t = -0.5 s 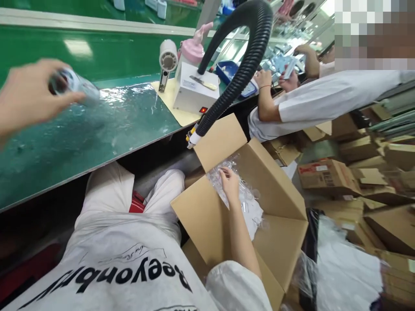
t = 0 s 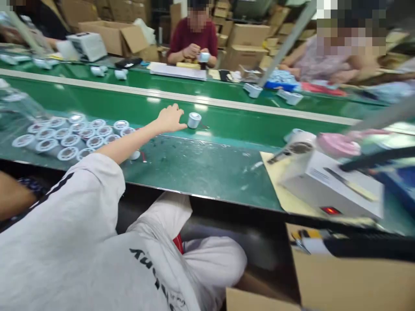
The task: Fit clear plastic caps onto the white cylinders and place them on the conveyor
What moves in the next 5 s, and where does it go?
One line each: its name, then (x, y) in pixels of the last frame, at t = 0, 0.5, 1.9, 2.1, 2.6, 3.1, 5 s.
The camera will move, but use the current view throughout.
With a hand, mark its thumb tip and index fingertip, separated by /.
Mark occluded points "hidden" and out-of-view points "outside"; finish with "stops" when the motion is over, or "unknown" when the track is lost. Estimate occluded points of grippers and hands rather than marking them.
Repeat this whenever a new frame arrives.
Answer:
white cylinder with wires: (134, 153) (153, 158) (223, 238) (222, 242) (224, 246) (222, 248) (204, 122)
clear plastic cap: hidden hidden (237, 254) (234, 253) (231, 253) (229, 256) (204, 125)
left hand: (184, 129)/(180, 115) (156, 162)/(156, 158) (214, 255)/(233, 228) (212, 258)/(235, 233) (209, 261)/(237, 238) (208, 261)/(237, 241) (215, 122)/(199, 113)

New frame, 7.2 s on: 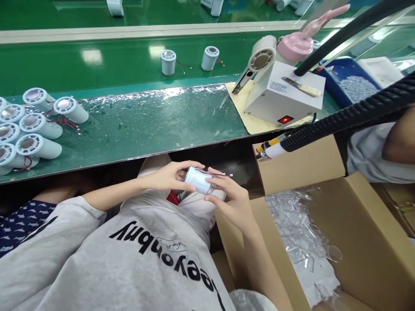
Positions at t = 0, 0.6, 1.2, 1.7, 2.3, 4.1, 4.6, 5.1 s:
white cylinder with wires: (198, 180) (201, 187) (202, 189) (203, 192) (201, 187) (143, 54) stops
white cylinder with wires: (71, 110) (71, 110) (71, 110) (71, 110) (71, 110) (71, 110) (77, 96) (177, 157)
clear plastic cap: (216, 189) (212, 189) (210, 192) (210, 195) (207, 189) (143, 57) stops
left hand: (197, 192)/(207, 169) (195, 203)/(212, 175) (194, 204)/(213, 178) (193, 209)/(214, 181) (197, 203)/(211, 176) (83, 98)/(71, 86) (84, 96)/(86, 92) (175, 148)/(180, 162)
right hand: (203, 195)/(205, 181) (212, 195)/(212, 181) (220, 183)/(211, 182) (218, 177)/(206, 187) (214, 186)/(213, 179) unknown

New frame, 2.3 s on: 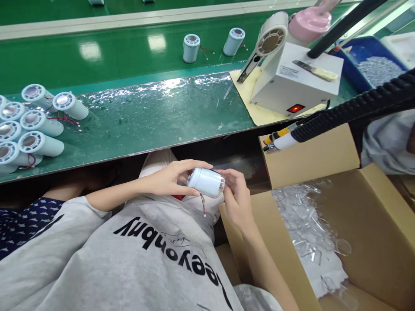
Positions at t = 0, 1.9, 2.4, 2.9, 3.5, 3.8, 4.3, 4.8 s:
white cylinder with wires: (206, 181) (206, 44) stops
white cylinder with wires: (71, 105) (71, 105) (74, 91) (179, 152) (193, 173) (200, 177) (204, 178) (206, 182)
clear plastic cap: (211, 183) (205, 47) stops
clear plastic cap: hidden hidden hidden (289, 196) (213, 176) (213, 182) (222, 187) (220, 186)
left hand: (201, 197)/(215, 170) (81, 93)/(68, 82) (81, 91)/(83, 87) (177, 142)/(183, 156) (202, 173)/(202, 172) (201, 195)/(212, 172) (202, 193)/(213, 165) (199, 199)/(220, 170)

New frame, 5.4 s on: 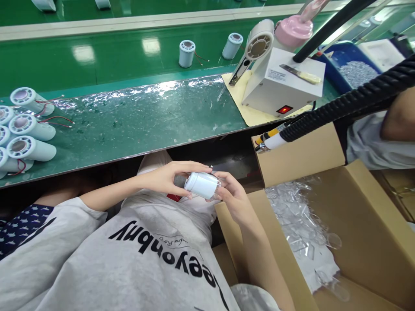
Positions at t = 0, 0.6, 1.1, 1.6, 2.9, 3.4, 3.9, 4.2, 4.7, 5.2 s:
white cylinder with wires: (202, 184) (202, 187) (201, 182) (202, 185) (167, 56) stops
white cylinder with wires: hidden hidden hidden hidden (68, 119) (111, 111) (191, 160) (191, 184) (199, 177) (201, 178)
clear plastic cap: (211, 187) (211, 189) (207, 183) (206, 187) (167, 59) stops
clear plastic cap: hidden hidden hidden hidden hidden hidden (275, 193) (216, 176) (211, 183) (217, 188)
left hand: (193, 199)/(215, 173) (192, 203)/(214, 175) (196, 196)/(209, 169) (192, 201)/(213, 169) (77, 111)/(57, 107) (105, 105)/(114, 109) (200, 145)/(198, 158) (208, 175)/(200, 183) (203, 194)/(208, 171) (200, 192)/(208, 167)
right hand: (215, 185)/(211, 177) (219, 173)/(204, 184) (211, 197)/(208, 173) (206, 200)/(207, 179) unknown

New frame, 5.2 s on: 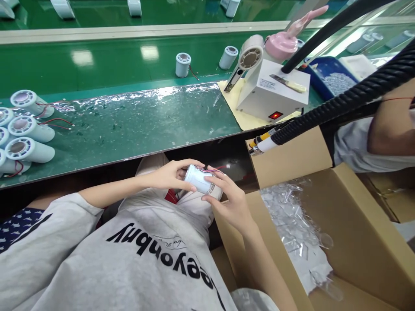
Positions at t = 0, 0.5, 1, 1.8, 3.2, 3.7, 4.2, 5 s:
white cylinder with wires: (198, 179) (199, 184) (199, 186) (200, 186) (219, 166) (213, 179) (213, 183) (210, 190)
clear plastic cap: (214, 188) (213, 189) (209, 188) (207, 189) (227, 173) (231, 188) (227, 191) (217, 193)
left hand: (198, 192)/(206, 168) (194, 201)/(212, 173) (193, 202)/(212, 175) (192, 203)/(212, 174) (215, 176)/(234, 157) (212, 191)/(231, 179) (206, 200)/(224, 193) (204, 206)/(227, 175)
right hand: (201, 194)/(202, 180) (205, 198)/(208, 179) (209, 193)/(209, 178) (217, 179)/(205, 182) (248, 169)/(235, 166) (249, 182)/(234, 179) (245, 185)/(229, 179) (224, 189)/(211, 199)

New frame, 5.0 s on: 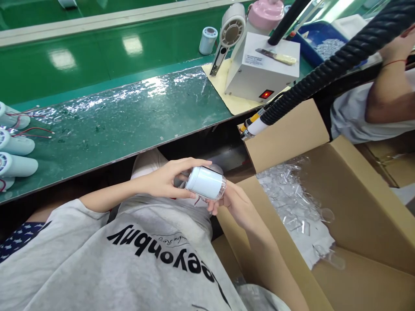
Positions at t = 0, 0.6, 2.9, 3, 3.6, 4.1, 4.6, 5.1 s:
white cylinder with wires: (205, 182) (207, 186) (153, 49) stops
white cylinder with wires: (16, 143) (16, 143) (139, 153) (167, 176) (186, 173) (188, 172) (189, 177) (189, 180)
clear plastic cap: (213, 185) (211, 188) (153, 52) stops
clear plastic cap: hidden hidden hidden (196, 168) (197, 175) (205, 178) (203, 180) (199, 181)
left hand: (197, 200)/(217, 165) (193, 204)/(217, 168) (143, 135)/(149, 151) (174, 159)/(175, 169) (188, 190)/(197, 165) (187, 189)/(198, 159) (184, 194)/(202, 165) (183, 197)/(202, 168)
right hand: (216, 180)/(205, 192) (213, 202)/(210, 176) unknown

